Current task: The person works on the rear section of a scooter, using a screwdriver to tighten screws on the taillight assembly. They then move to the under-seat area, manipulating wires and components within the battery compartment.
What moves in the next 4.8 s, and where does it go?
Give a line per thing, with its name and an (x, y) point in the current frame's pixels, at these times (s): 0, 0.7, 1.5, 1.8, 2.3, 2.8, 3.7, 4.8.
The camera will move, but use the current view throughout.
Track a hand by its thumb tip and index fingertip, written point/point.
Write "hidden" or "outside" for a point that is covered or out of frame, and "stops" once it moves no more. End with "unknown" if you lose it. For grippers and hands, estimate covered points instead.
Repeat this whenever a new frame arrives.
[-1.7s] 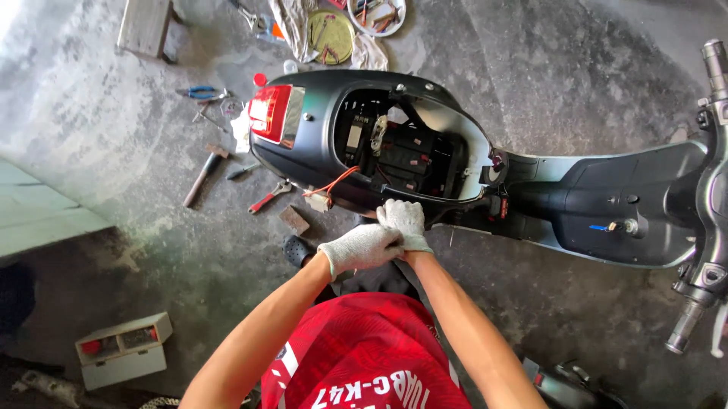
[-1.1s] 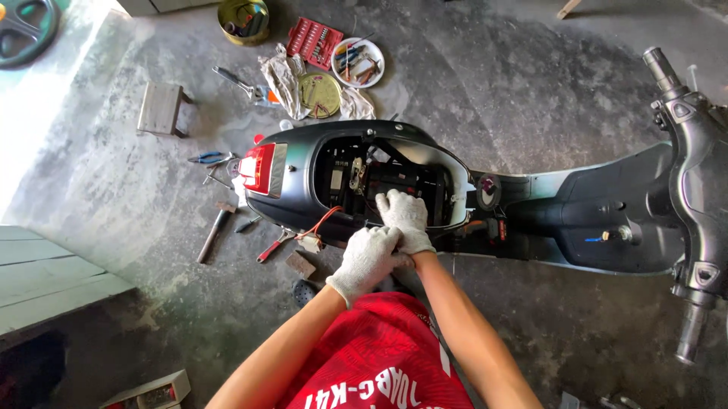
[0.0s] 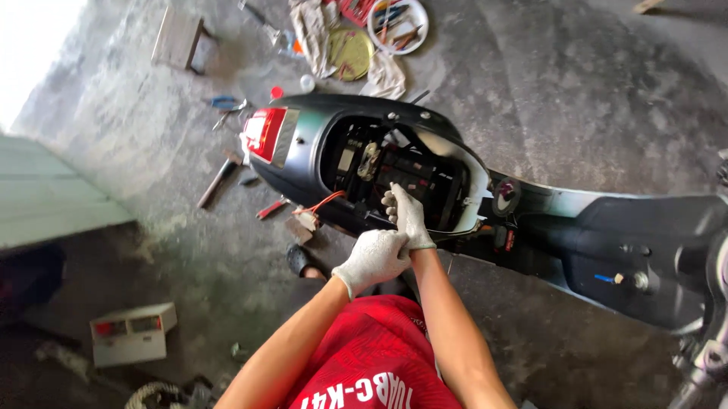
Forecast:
dark scooter rear body cover with red taillight: (307, 145) (307, 145) (307, 145) (307, 145) (307, 145) (307, 145) (307, 145) (314, 132)
left hand: (404, 255)/(399, 252) (284, 295)/(293, 291) (268, 299)/(278, 295) (261, 303)/(272, 298) (259, 305)/(271, 298) (260, 304)/(271, 298) (263, 289)/(273, 285) (363, 194)/(358, 203)
right hand: (395, 184)/(389, 194) (367, 214)/(366, 203) (359, 207)/(371, 208) (366, 199)/(381, 209) (371, 190)/(379, 211) (371, 201)/(383, 202) (390, 195)/(380, 221) (483, 288)/(476, 295)

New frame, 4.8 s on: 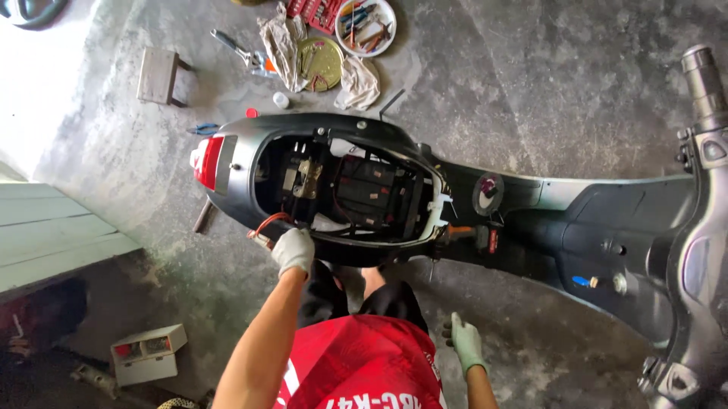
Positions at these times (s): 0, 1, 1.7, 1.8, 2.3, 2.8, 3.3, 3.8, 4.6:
dark scooter rear body cover with red taillight: (245, 170) (252, 176) (254, 182) (256, 180) (252, 174) stops
right hand: (452, 315)/(448, 322) (317, 140)/(312, 134) (311, 137)/(323, 133) (315, 137)/(327, 136) (317, 140)/(313, 135) (314, 131)/(312, 129) (317, 133)/(315, 132) (314, 139)/(323, 131) (318, 132)/(318, 132)

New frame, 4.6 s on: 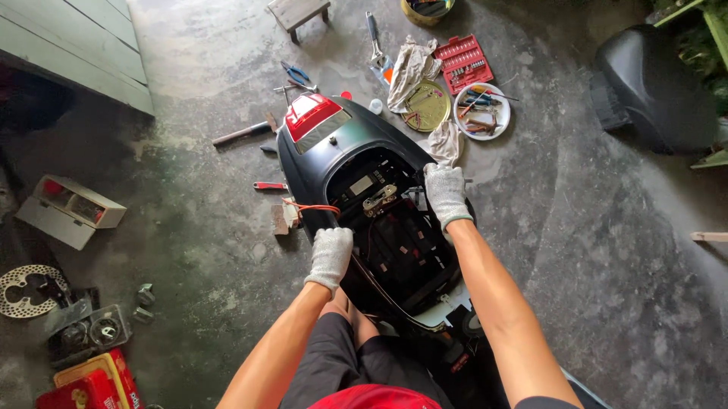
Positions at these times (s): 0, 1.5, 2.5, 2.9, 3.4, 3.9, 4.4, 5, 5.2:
left hand: (343, 241)/(342, 243) (342, 245)/(346, 239) (344, 244)/(342, 246) (353, 245)/(343, 244) (331, 257)/(337, 242) (274, 371)/(275, 366) (288, 361)/(293, 358) (287, 377)/(290, 375) (291, 374)/(295, 372)
right hand: (429, 172)/(428, 171) (422, 176)/(426, 173) (433, 170)/(443, 174) (424, 184)/(425, 173) (420, 180)/(428, 172) (422, 177)/(428, 166) stops

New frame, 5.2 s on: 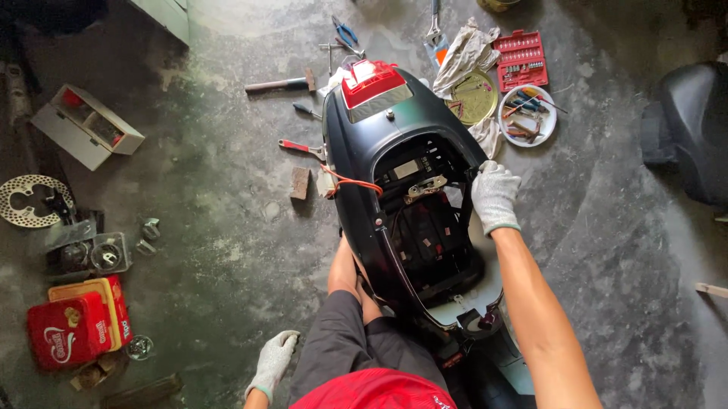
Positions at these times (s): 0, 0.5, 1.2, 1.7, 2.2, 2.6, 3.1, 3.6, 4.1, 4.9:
left hand: (294, 337)/(298, 335) (298, 334)/(302, 332) (302, 324)/(305, 321) (302, 317)/(306, 315) (297, 327)/(301, 326) (300, 326)/(303, 324) (297, 329)/(301, 328) (297, 329)/(301, 327) (299, 327)/(303, 326) (391, 226)/(374, 232)

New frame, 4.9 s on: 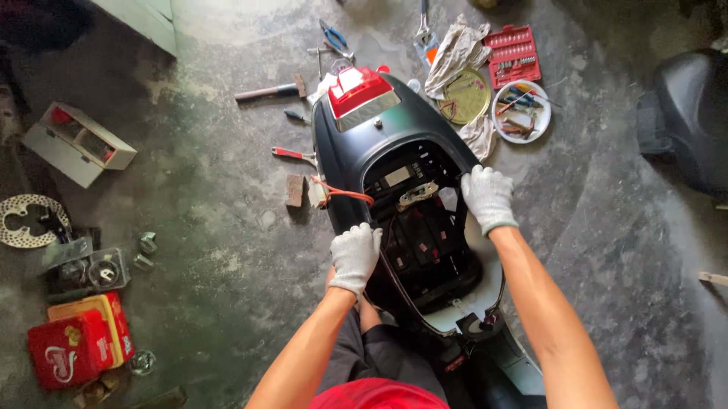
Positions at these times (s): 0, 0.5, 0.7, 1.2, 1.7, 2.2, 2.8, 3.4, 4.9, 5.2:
left hand: (381, 231)/(365, 238) (375, 239)/(375, 235) (371, 241)/(371, 243) (372, 244)/(371, 244) (377, 244)/(378, 239) (376, 243)/(375, 241) (374, 248)/(375, 243) (374, 239)/(373, 237) (293, 341)/(296, 339) (294, 338)/(296, 337)

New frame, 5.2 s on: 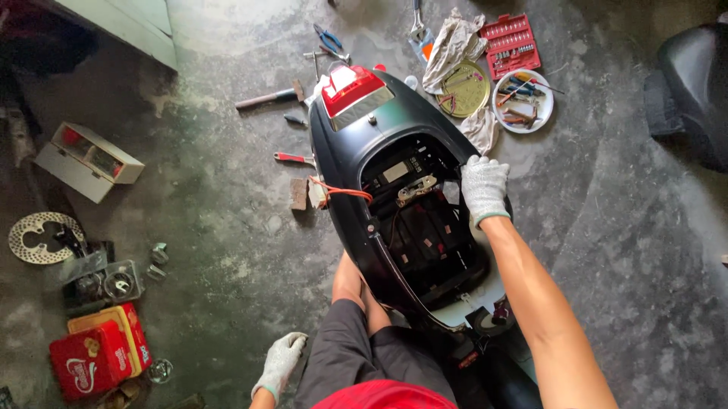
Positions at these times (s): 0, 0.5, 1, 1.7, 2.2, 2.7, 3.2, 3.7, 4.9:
left hand: (302, 338)/(304, 337) (304, 334)/(307, 333) (306, 328)/(309, 327) (380, 235)/(369, 240) (373, 237)/(376, 230) (377, 235)/(378, 234) (377, 238)/(377, 237) (373, 238)/(372, 237) (369, 228)/(368, 231)

